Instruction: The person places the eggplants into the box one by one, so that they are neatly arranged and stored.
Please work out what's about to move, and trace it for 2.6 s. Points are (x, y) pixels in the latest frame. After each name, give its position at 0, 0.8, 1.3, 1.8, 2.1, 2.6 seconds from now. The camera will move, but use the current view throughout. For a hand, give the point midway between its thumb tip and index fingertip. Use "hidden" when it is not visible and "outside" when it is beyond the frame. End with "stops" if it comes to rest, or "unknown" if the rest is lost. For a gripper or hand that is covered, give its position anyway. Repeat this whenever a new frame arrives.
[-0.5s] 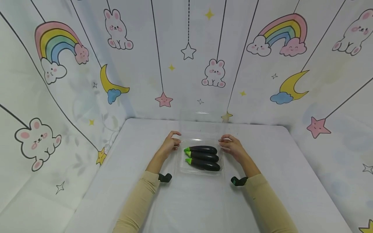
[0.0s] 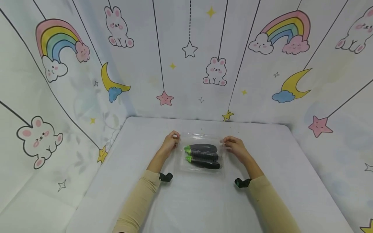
left hand: (181, 139) (180, 139) (178, 145) (178, 160) (178, 164) (178, 165)
right hand: (226, 142) (228, 148) (229, 158) (227, 165) (226, 167) (225, 169)

